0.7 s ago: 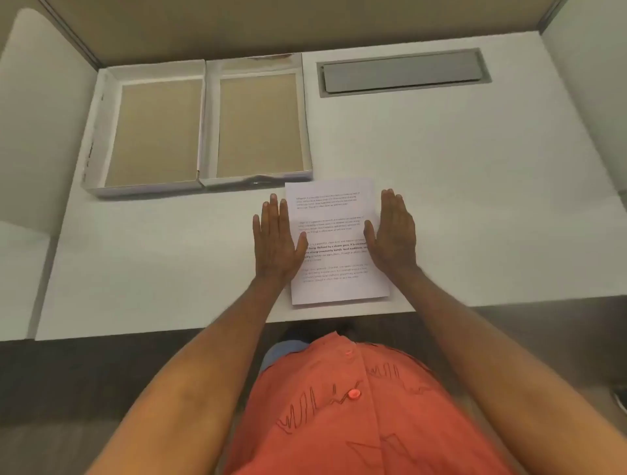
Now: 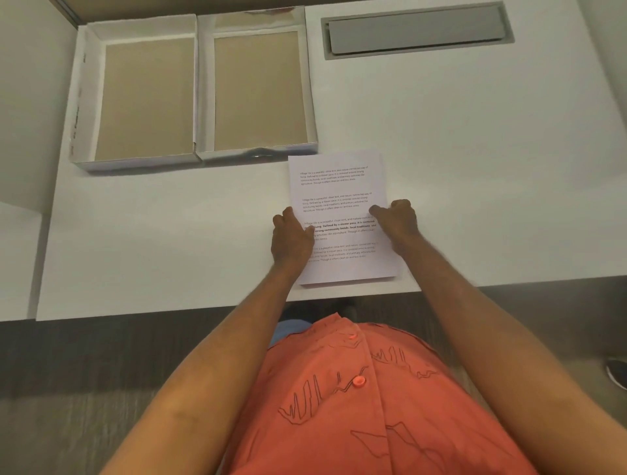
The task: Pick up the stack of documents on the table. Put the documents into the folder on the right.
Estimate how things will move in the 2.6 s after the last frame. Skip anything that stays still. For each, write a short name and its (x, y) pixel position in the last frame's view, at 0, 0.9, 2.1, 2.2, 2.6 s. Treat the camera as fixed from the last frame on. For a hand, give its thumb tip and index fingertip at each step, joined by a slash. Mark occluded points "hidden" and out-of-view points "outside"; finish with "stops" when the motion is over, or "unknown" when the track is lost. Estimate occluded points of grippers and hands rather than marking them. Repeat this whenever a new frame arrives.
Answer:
stack of printed white documents: (341, 215) (340, 214) (335, 173) (337, 179) (338, 178)
left hand: (311, 226)/(292, 212) (310, 225)/(291, 213) (285, 171)/(284, 158) (290, 179)/(288, 162) (295, 194)/(293, 172)
right hand: (368, 209)/(380, 214) (366, 213)/(370, 212) (375, 187)/(387, 154) (377, 197)/(386, 163) (373, 201)/(379, 170)

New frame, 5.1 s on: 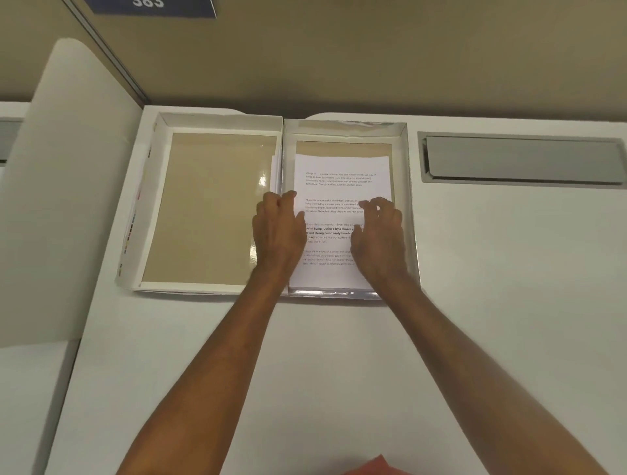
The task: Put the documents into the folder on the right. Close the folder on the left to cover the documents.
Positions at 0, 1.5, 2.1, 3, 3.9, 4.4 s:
stack of printed white documents: (340, 221) (354, 226) hidden hidden hidden hidden
white box folder with floral lid: (208, 207) (205, 169) (342, 197) (351, 211) stops
left hand: (298, 217)/(290, 197) (136, 131)/(141, 138) (287, 229)/(259, 225) (286, 250)/(283, 227) (286, 247)/(272, 229) (291, 249)/(266, 224)
right hand: (363, 232)/(365, 209) (296, 254)/(292, 234) (427, 214)/(406, 211) (421, 250)/(416, 252) (406, 261)/(418, 244) (412, 269)/(427, 251)

